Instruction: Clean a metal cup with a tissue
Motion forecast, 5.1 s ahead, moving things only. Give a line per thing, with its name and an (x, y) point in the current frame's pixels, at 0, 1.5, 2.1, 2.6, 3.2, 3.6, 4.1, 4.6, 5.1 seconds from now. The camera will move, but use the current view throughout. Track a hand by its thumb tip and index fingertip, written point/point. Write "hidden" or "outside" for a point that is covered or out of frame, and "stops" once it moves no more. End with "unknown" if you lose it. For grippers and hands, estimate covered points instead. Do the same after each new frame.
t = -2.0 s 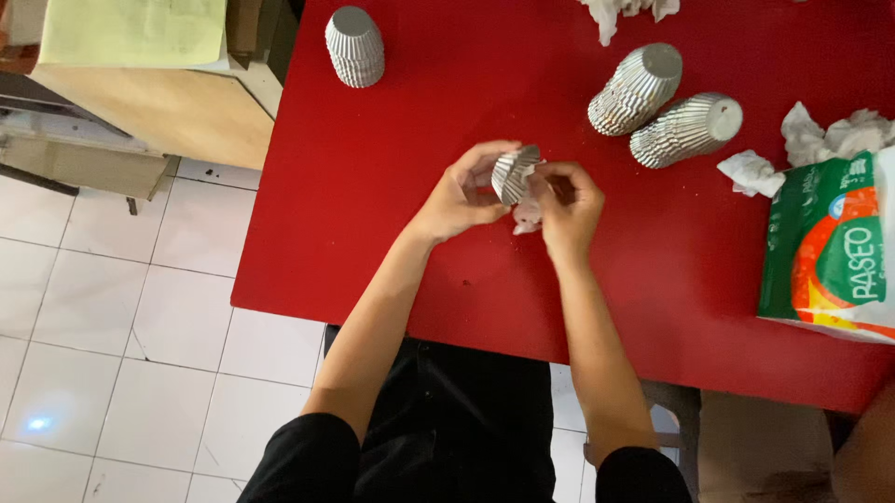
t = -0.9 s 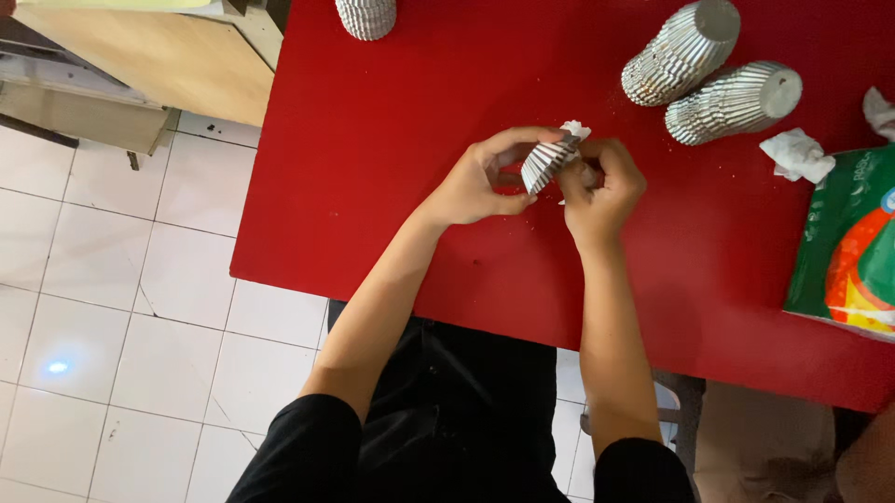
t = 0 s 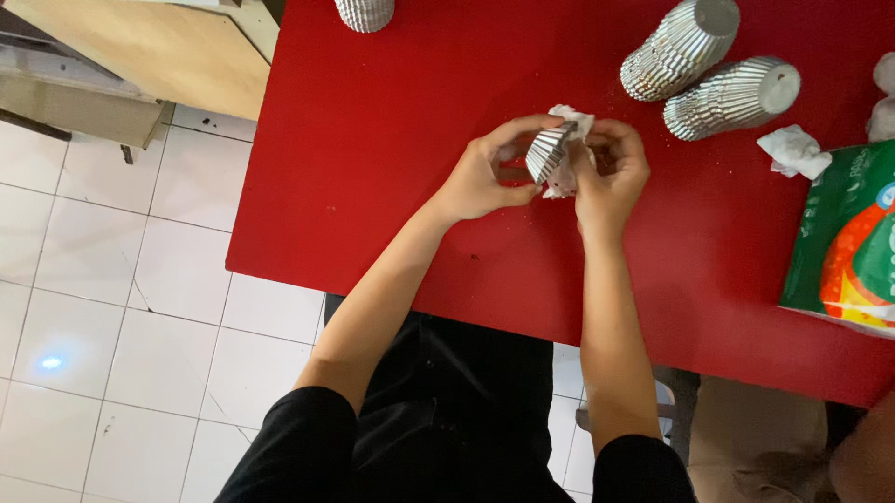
crumpled white tissue: (566, 151) (556, 129) (561, 163) (559, 179) (576, 165) (586, 160) (564, 178) (573, 145) (590, 158)
left hand: (544, 199)/(559, 126) (537, 185)/(543, 118) (535, 188)/(547, 120) (540, 199)/(555, 125) (542, 203)/(558, 132) (540, 200)/(554, 125) (544, 203)/(559, 130) (542, 204)/(557, 135) (541, 198)/(553, 126)
right hand: (572, 143)/(591, 134) (551, 152)/(562, 134) (578, 141)/(571, 144) (562, 145)/(568, 147) (569, 155)/(574, 155) (605, 144)/(597, 147) (571, 151)/(572, 148) (575, 157)/(578, 147) (618, 136)/(621, 126)

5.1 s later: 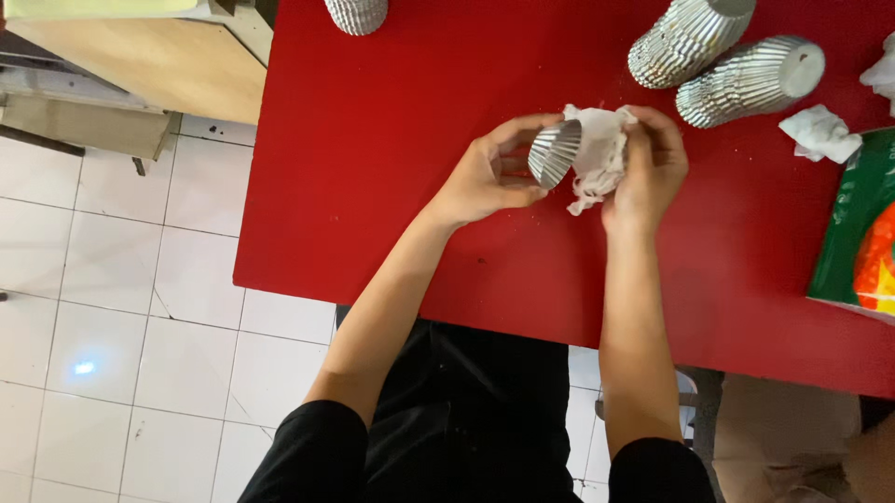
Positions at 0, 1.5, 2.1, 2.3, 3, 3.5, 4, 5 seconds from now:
fluted metal cup: (554, 154) (545, 151) (526, 140) (526, 152) (506, 148) (511, 145) (507, 154) outside
crumpled white tissue: (598, 154) (594, 159) (534, 140) (523, 197) (539, 218) (495, 157) (536, 168) (616, 145)
left hand: (547, 199)/(558, 124) (535, 176)/(548, 130) (517, 158)/(533, 136) (521, 178)/(538, 128) (490, 164)/(513, 136) (492, 167)/(522, 118) (487, 179)/(524, 121) (376, 14)/outside
right hand: (628, 129)/(631, 118) (598, 145)/(620, 151) (515, 192)/(526, 179) (520, 211)/(516, 196) (546, 229)/(522, 226) (513, 180)/(499, 171) (526, 175)/(517, 154) (622, 141)/(623, 119)

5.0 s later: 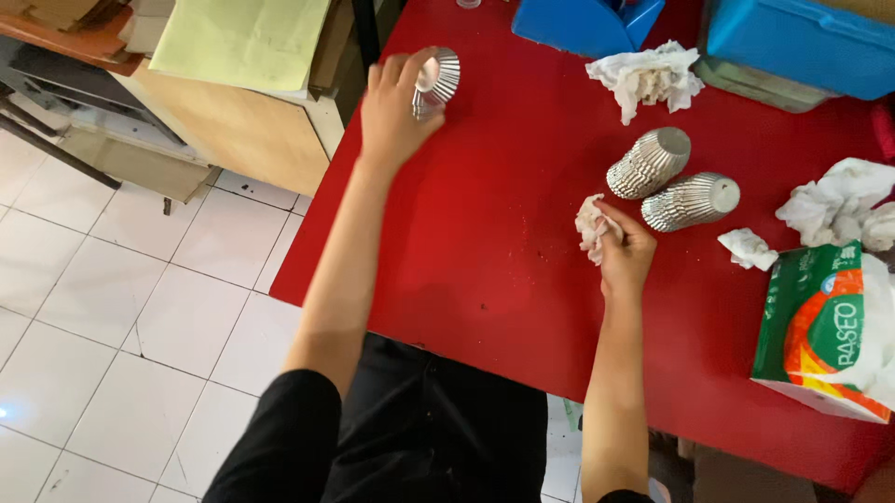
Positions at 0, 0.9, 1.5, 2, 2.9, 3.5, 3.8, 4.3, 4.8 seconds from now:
fluted metal cup: (436, 77) (416, 84) (422, 79) stops
fluted metal cup: (668, 147) (668, 147) (668, 147) (668, 147) (664, 79) (535, 193) (533, 208) (537, 223) (542, 222)
crumpled white tissue: (594, 228) (582, 234) (587, 236) (586, 230) (585, 230) (589, 176) (559, 199) (559, 210) (573, 215)
left hand: (438, 116)/(432, 61) (411, 118)/(425, 75) (524, 128)/(542, 63) (652, 170)/(679, 101) (659, 88)/(664, 59) (513, 194)/(544, 186) (514, 202)/(537, 206) (528, 219)/(546, 213) (526, 222)/(548, 210)
right hand: (598, 225)/(599, 210) (587, 235)/(581, 222) (596, 239)/(597, 236) (590, 235)/(590, 231) (592, 230)/(591, 225) (603, 172)/(604, 161) (553, 201)/(551, 193) (552, 208)/(553, 196) (582, 204)/(577, 196)

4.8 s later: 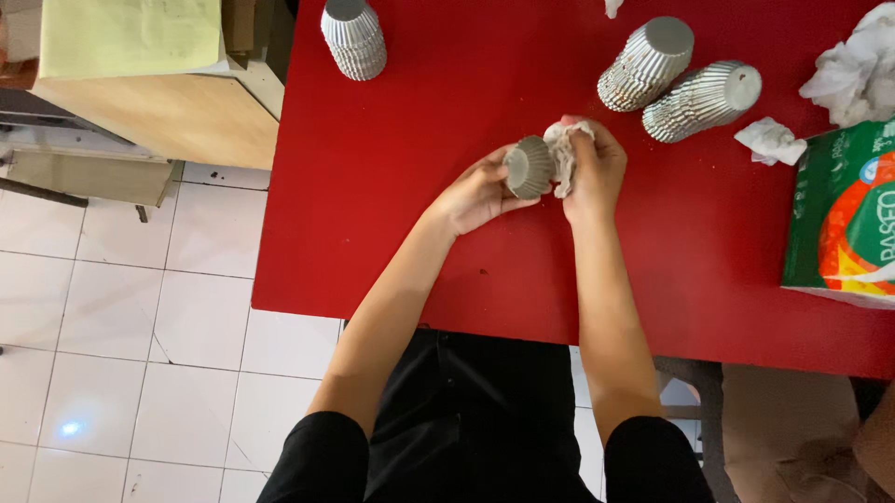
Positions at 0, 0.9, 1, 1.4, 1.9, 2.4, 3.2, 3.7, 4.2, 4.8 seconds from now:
fluted metal cup: (529, 168) (521, 159) (522, 157) (514, 147) (521, 157) (520, 162) (639, 244) (540, 207) (503, 182) (478, 158)
crumpled white tissue: (562, 154) (549, 143) (553, 141) (564, 138) (544, 137) (545, 145) (679, 250) (566, 191) (547, 169) (549, 155)
left hand: (509, 174)/(533, 151) (525, 189)/(524, 134) (526, 186)/(526, 133) (504, 170)/(513, 123) (527, 186)/(524, 133) (526, 187)/(529, 138) (626, 265)/(655, 230) (543, 233)/(546, 182) (506, 213)/(518, 161) (465, 185)/(480, 135)
right hand: (571, 137)/(564, 129) (542, 151)/(553, 146) (546, 150)/(559, 145) (575, 134)/(588, 124) (532, 151)/(557, 126) (531, 155)/(551, 149) (669, 250)/(679, 243) (559, 201)/(572, 186) (546, 181)/(543, 171) (562, 163)/(561, 145)

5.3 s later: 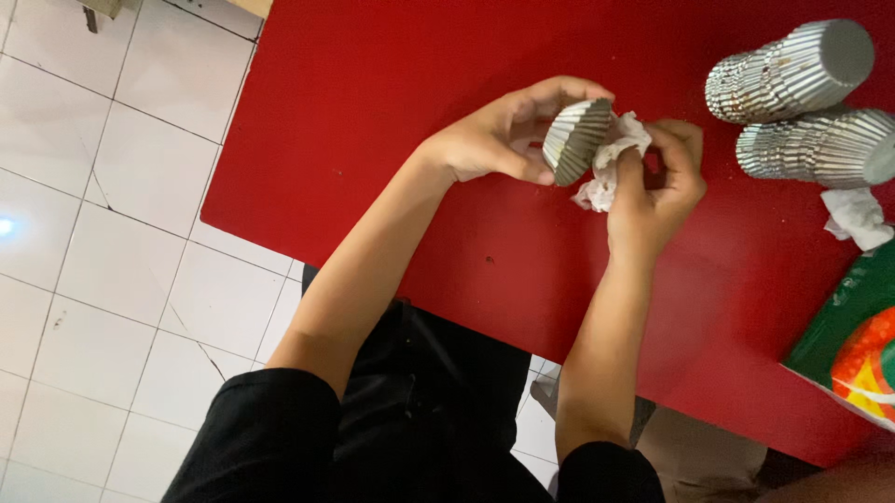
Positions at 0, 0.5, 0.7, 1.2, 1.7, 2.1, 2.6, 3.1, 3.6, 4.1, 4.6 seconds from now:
fluted metal cup: (578, 140) (590, 168) (593, 172) (595, 166) (591, 145) (596, 149) (597, 148) (601, 142) (604, 157) (608, 145) (614, 158)
crumpled white tissue: (614, 159) (625, 149) (629, 154) (573, 214) (597, 172) (615, 165) (664, 164) (594, 189) (599, 187) (658, 174) (592, 192)
left hand: (556, 186)/(606, 108) (573, 223)/(624, 141) (573, 225)/(630, 138) (574, 217)/(627, 135) (584, 196)/(625, 120) (577, 198)/(618, 116) (562, 208)/(610, 112) (587, 218)/(621, 113) (592, 226)/(631, 130) (597, 217)/(627, 115) (612, 208)/(641, 132)
right hand: (632, 154)/(632, 133) (613, 151)/(621, 142) (617, 159)/(622, 146) (622, 157)/(612, 157) (621, 150)/(621, 146) (641, 148)/(642, 133) (697, 152)/(698, 153) (604, 156)/(617, 143) (616, 161)/(624, 156) (686, 160)/(677, 151) (605, 147)/(609, 134)

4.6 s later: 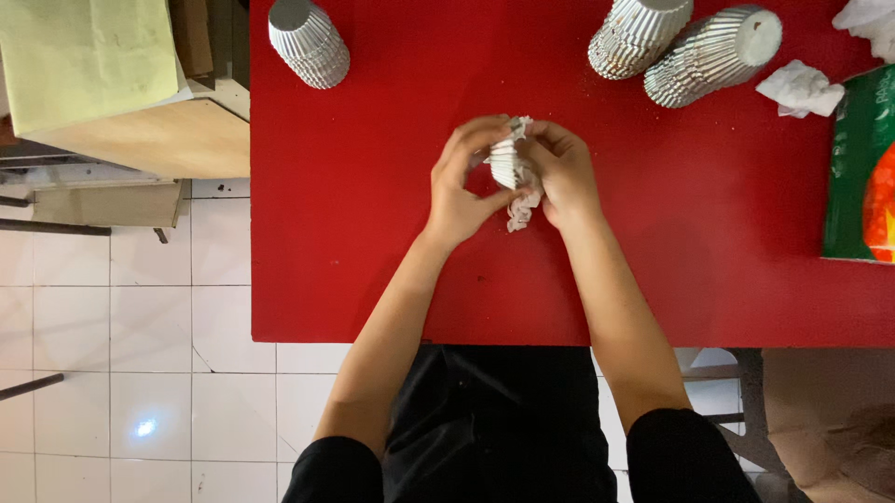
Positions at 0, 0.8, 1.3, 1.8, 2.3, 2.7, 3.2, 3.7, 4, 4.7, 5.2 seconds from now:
fluted metal cup: (505, 158) (520, 173) (513, 154) (480, 164) (467, 160) (487, 144) (474, 140) (478, 139) (468, 141) (482, 149) (475, 139)
crumpled white tissue: (524, 189) (533, 178) (559, 149) (576, 131) (584, 131) (516, 166) (518, 167) (508, 136) (486, 121) (512, 202) (540, 154)
left hand: (531, 194)/(508, 132) (541, 194)/(531, 153) (540, 187)/(496, 133) (445, 203)/(494, 138) (421, 170)/(514, 156) (514, 185)/(494, 117) (507, 177)/(467, 108) (492, 163)/(479, 117) (483, 166)/(478, 121) (500, 195)/(484, 126) (494, 180)/(475, 116)
right hand: (514, 151)/(512, 140) (537, 146)/(533, 144) (577, 121)/(572, 147) (624, 110)/(610, 101) (618, 106)/(627, 113) (531, 137)/(527, 127) (495, 163)/(505, 164) (519, 154)/(511, 148) (503, 164)/(470, 149) (504, 175)/(492, 172) (543, 147)/(541, 133)

